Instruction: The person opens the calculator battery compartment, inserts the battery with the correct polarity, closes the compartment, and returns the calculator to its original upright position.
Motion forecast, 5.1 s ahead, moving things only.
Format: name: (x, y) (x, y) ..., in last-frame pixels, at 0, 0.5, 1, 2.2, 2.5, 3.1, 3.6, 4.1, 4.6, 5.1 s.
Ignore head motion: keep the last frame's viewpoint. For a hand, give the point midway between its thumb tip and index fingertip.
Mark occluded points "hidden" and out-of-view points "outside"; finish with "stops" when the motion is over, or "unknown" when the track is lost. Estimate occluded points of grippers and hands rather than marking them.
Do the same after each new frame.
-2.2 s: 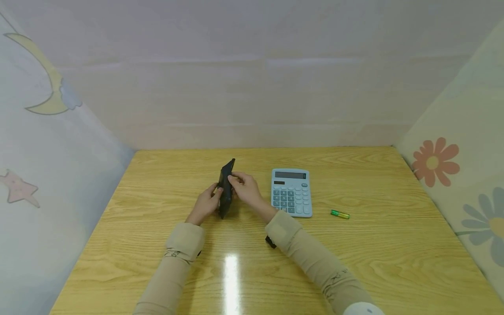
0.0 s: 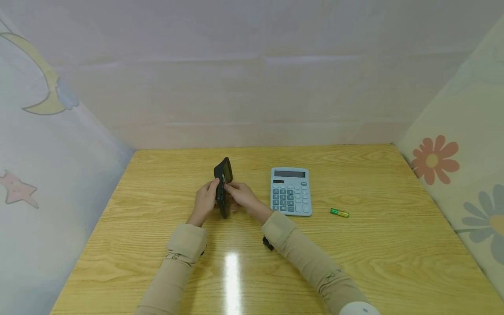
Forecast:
left hand: (223, 180) (224, 182) (221, 184) (215, 188) (212, 189) (210, 192) (211, 192) (214, 197) (214, 197) (226, 201)
right hand: (228, 186) (231, 186) (233, 190) (239, 194) (240, 193) (242, 191) (242, 190) (241, 190) (241, 192) (253, 205)

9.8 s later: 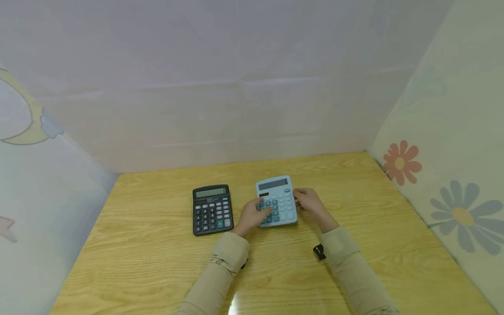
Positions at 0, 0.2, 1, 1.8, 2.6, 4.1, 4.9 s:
left hand: (272, 203) (273, 204) (276, 202) (283, 204) (279, 196) (276, 194) (274, 193)
right hand: (299, 191) (299, 189) (295, 187) (288, 183) (283, 183) (280, 187) (281, 189)

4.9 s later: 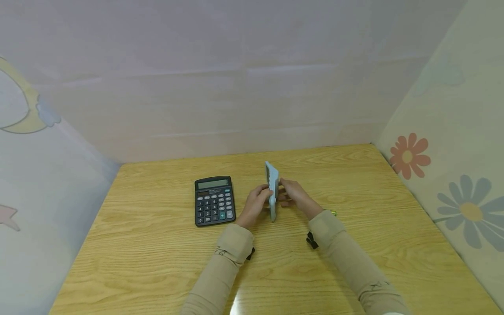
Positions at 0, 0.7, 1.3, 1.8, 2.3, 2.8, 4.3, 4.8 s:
left hand: (277, 187) (277, 187) (279, 187) (274, 186) (268, 188) (268, 192) (266, 199) (267, 204)

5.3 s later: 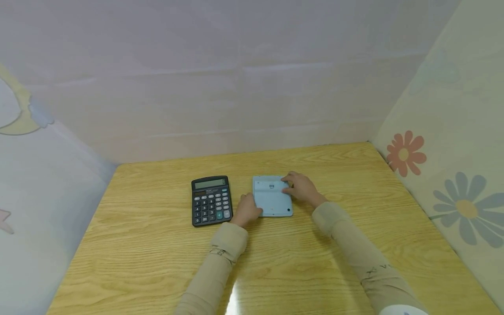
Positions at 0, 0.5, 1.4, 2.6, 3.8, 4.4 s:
right hand: (287, 186) (287, 185) (278, 185) (275, 184) (276, 178) (277, 177)

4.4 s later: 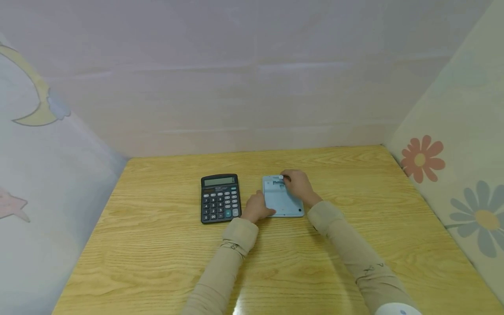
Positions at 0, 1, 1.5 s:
light blue battery cover: (280, 178) (288, 174) (299, 175)
right hand: (287, 177) (297, 174) (308, 175)

